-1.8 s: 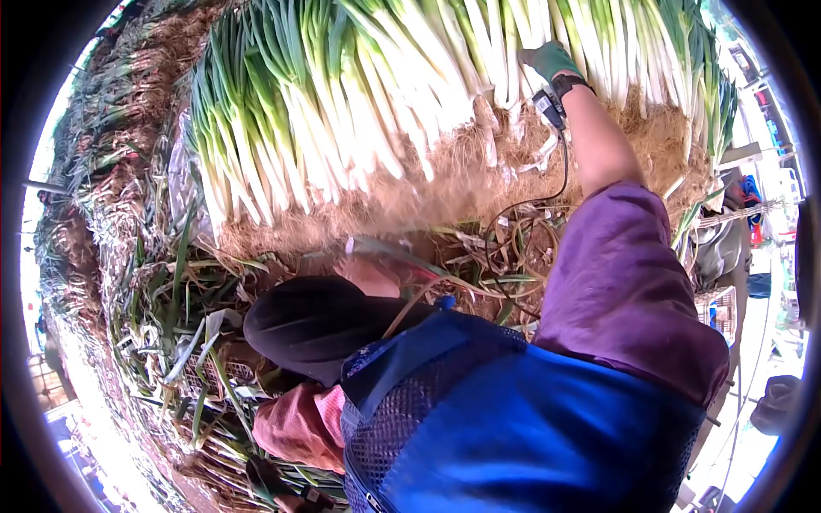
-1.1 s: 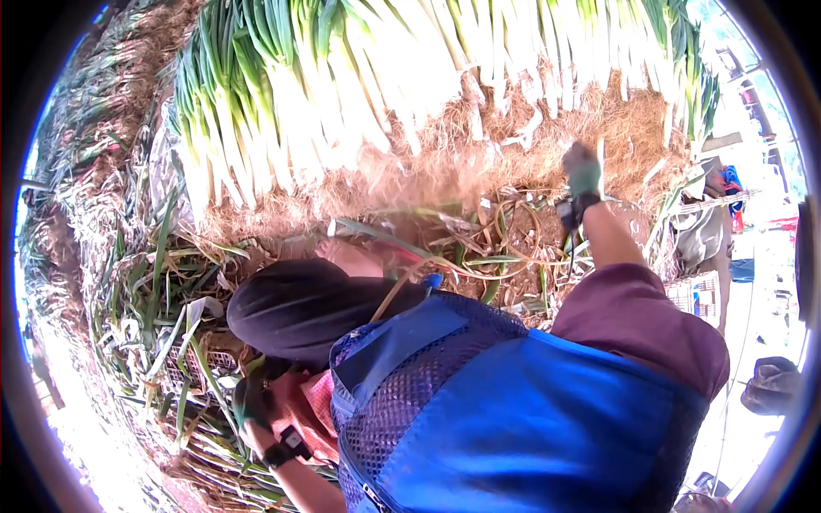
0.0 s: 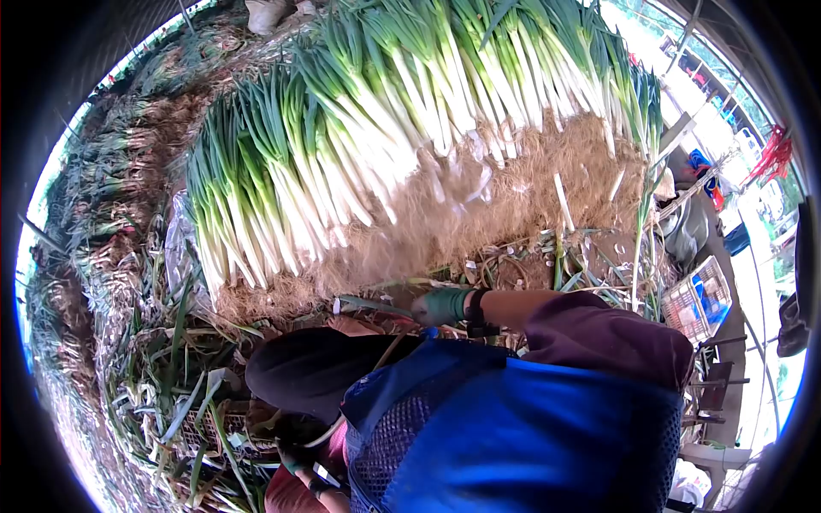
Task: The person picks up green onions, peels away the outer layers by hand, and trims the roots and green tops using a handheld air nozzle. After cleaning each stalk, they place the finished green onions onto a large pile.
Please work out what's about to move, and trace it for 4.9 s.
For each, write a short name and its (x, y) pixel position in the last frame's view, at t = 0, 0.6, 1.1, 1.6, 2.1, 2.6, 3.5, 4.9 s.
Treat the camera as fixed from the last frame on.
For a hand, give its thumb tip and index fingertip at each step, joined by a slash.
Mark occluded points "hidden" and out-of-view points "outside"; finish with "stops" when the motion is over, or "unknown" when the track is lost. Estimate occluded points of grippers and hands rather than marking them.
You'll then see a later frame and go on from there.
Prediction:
air nozzle with hose: hidden hidden hidden (252, 430) (195, 446) (214, 485) (223, 507) (234, 455)
left hand: (287, 436)/(283, 425) (280, 440)/(281, 429) (266, 456)/(264, 449) (271, 433)/(258, 427) (272, 457)/(263, 456) (225, 473)/(231, 467) (246, 491)/(249, 482) unknown
right hand: (421, 321)/(421, 320) (489, 227)/(488, 232) (392, 224)/(395, 225) (253, 347)/(231, 295) (191, 452)/(187, 448) (213, 485)/(215, 488) (235, 509)/(237, 503) (246, 466)/(242, 456)

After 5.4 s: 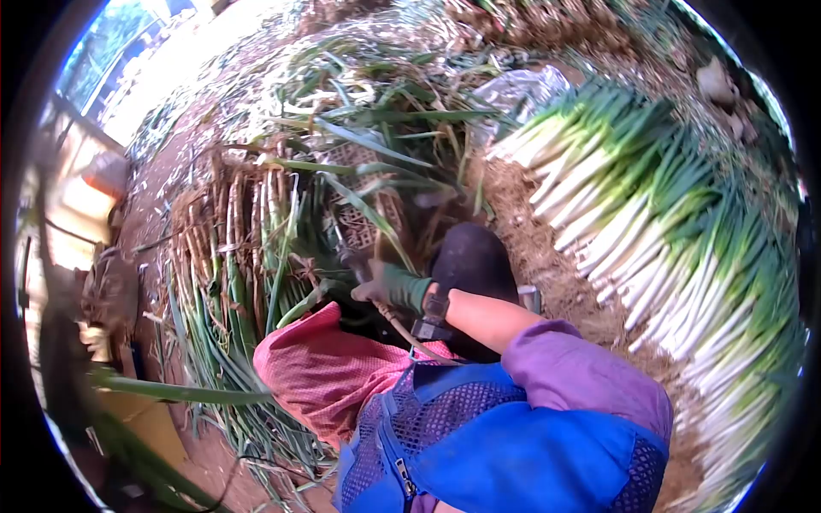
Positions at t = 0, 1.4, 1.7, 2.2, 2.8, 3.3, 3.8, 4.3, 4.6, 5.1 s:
air nozzle with hose: (355, 264) (375, 324) (372, 326) (348, 253) (350, 262) (319, 273) (345, 265) (353, 267) (358, 275) (362, 311)
green onion: (64, 346) (338, 304) (338, 309) (340, 313) (349, 329) (340, 319) stops
green onion: hidden hidden hidden hidden hidden (273, 259) (264, 255) (60, 300) (232, 271) (330, 294)
left hand: (68, 318)/(72, 308) (332, 291)/(338, 292) (336, 301)/(335, 297) (338, 311)/(336, 310) (341, 329)/(336, 331) (272, 257)/(261, 256) (268, 252)/(257, 247) (68, 285)/(48, 276) (242, 269)/(232, 247) (331, 286)/(326, 290)
right hand: (359, 294)/(370, 281) (397, 361)/(398, 323) (390, 360)/(394, 322) (350, 276)/(362, 267) (357, 289)/(370, 270) (333, 298)/(331, 270) (345, 284)/(349, 259) (358, 295)/(370, 277) (363, 303)/(373, 291) (381, 342)/(380, 313)

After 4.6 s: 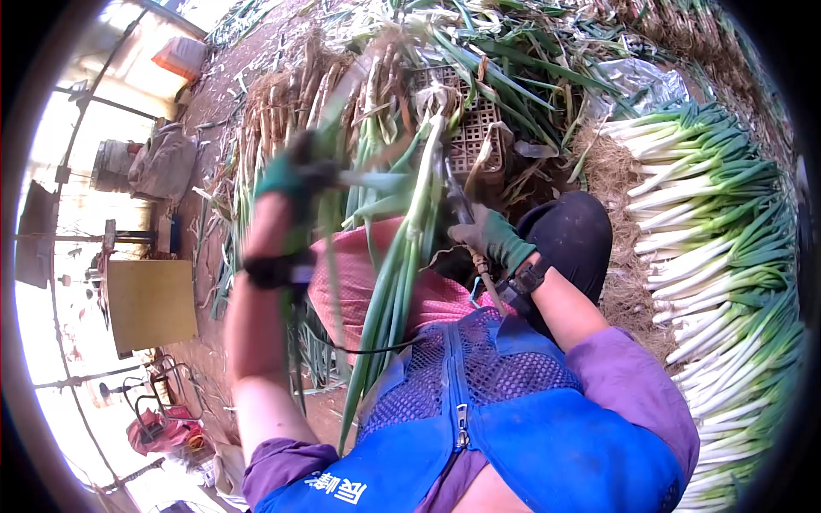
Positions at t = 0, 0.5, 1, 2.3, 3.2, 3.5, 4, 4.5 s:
air nozzle with hose: (458, 203) (453, 242) (454, 234) (444, 174) (471, 171) (464, 188) (453, 233) (477, 186)
green onion: (318, 160) (411, 211) (416, 212) (441, 229) stops
green onion: hidden hidden (368, 161) (369, 148) (86, 146) (262, 110) (388, 195) (412, 209)
left hand: (336, 160)/(328, 134) (419, 204)/(411, 206) (424, 206)/(417, 204) (386, 143)/(358, 137) (110, 122)/(99, 124) (258, 139)/(247, 119) (405, 202)/(393, 194) (423, 219)/(405, 196)
right hand: (455, 234)/(466, 224) (463, 281)/(469, 250) (463, 277)/(474, 257) (442, 198)/(454, 180) (466, 193)/(486, 185) (458, 215)/(469, 213) (456, 266)/(465, 245) (468, 206)/(477, 209)

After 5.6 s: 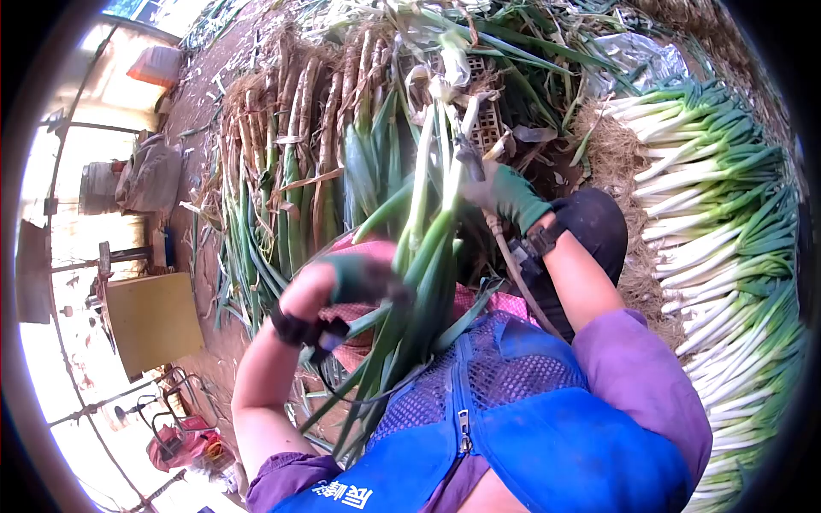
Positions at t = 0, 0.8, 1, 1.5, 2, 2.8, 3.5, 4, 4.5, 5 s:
air nozzle with hose: (471, 167) (460, 157) (455, 157) (468, 149) (488, 128) (472, 195) (451, 260) (444, 213) (439, 155) (441, 240)
green onion: hidden (361, 167) (391, 174) (392, 191) (346, 166) (381, 218) (386, 203) (391, 206) (390, 207) (382, 194)
left hand: (409, 298)/(405, 290) (370, 166)/(362, 157) (396, 167)/(366, 146) (406, 195)/(395, 188) (365, 185)/(357, 163) (392, 234)/(376, 229) (389, 211)/(389, 212) (397, 214)/(390, 197) (394, 214)/(385, 209) (387, 202)/(382, 196)
right hand: (466, 183)/(482, 180) (453, 180)/(471, 163) (445, 184)/(464, 167) (458, 178)/(466, 161) (485, 189)/(488, 133) (464, 225)/(470, 216) (466, 305)/(465, 273) (447, 240)/(461, 238) (436, 174)/(452, 180) (453, 277)/(465, 259)

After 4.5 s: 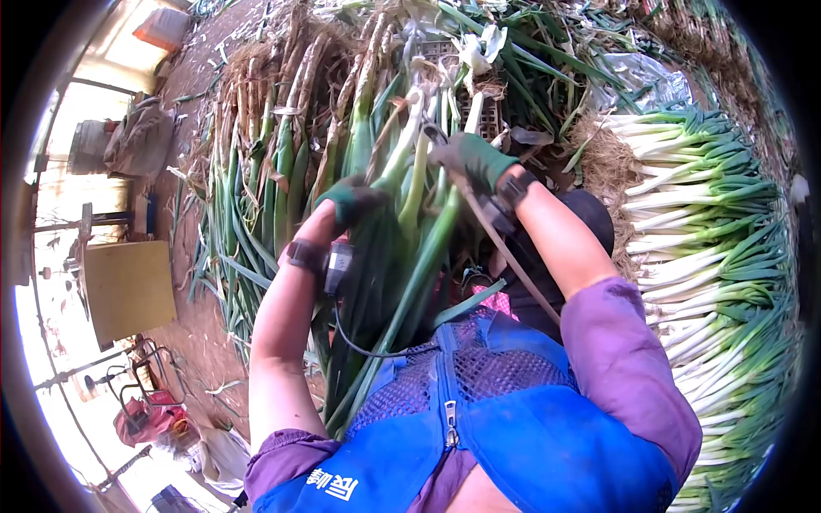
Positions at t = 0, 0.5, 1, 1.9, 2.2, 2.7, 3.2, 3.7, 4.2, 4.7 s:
air nozzle with hose: (439, 141) (434, 224) (436, 146) (456, 149) (456, 140) (463, 150) (484, 157) (477, 182) (434, 221) (434, 160)
green onion: (355, 147) (355, 147) (355, 147) (359, 133) (361, 141) (372, 143) (98, 119) (373, 182) (358, 171) (369, 173)
left hand: (386, 194)/(377, 189) (380, 183)/(375, 176) (399, 189)/(400, 191) (378, 141)/(344, 129) (375, 149)/(354, 143) (380, 152)/(370, 143) (112, 89)/(83, 95) (381, 182)/(366, 172) (369, 161)/(361, 182) (361, 160)/(340, 136)
right hand: (433, 159)/(449, 168) (443, 261)/(456, 246) (438, 166)/(447, 174) (452, 176)/(466, 174) (449, 164)/(465, 155) (451, 169)/(468, 157) (473, 179)/(489, 166) (468, 201)/(479, 193) (439, 258)/(451, 240) (428, 178)/(442, 185)

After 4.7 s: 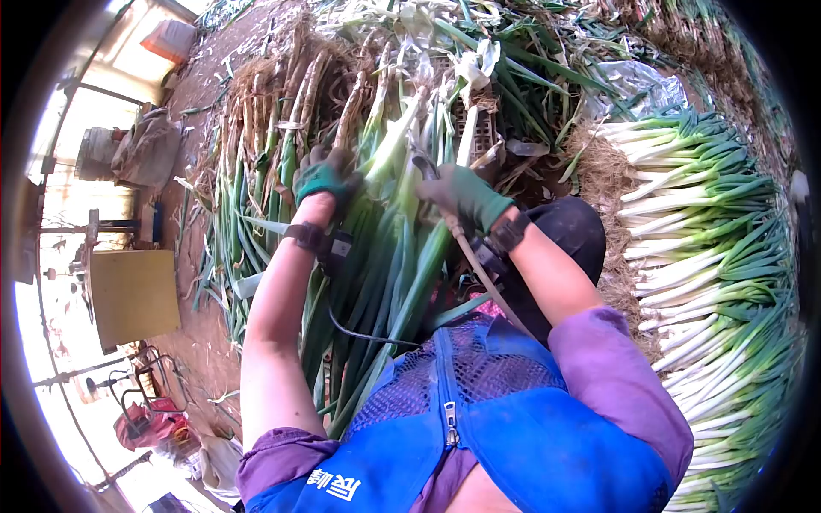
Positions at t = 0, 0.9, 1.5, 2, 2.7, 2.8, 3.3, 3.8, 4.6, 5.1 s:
air nozzle with hose: (427, 171) (427, 201) (406, 180) (430, 213) (439, 205) (444, 204) (447, 218) (435, 220) (425, 126) (483, 124)
green onion: (366, 183) (367, 188) (363, 170) (377, 177) (392, 170) (397, 169) (392, 170) (382, 167) (396, 166) (337, 165)
left hand: (358, 172)/(339, 149) (363, 194)/(373, 191) (354, 165)/(368, 165) (358, 184)/(370, 179) (399, 172)/(398, 173) (399, 173)/(398, 176) (395, 178)/(387, 181) (386, 167)/(382, 174) (414, 174)/(395, 158) (341, 171)/(345, 156)
right hand: (421, 188)/(436, 195) (426, 229)/(442, 219) (408, 206)/(421, 204) (436, 252)/(450, 246) (440, 237)/(454, 229) (443, 239)/(457, 234) (450, 255)/(464, 239) (443, 258)/(451, 236) (418, 143)/(437, 144) (472, 120)/(494, 123)

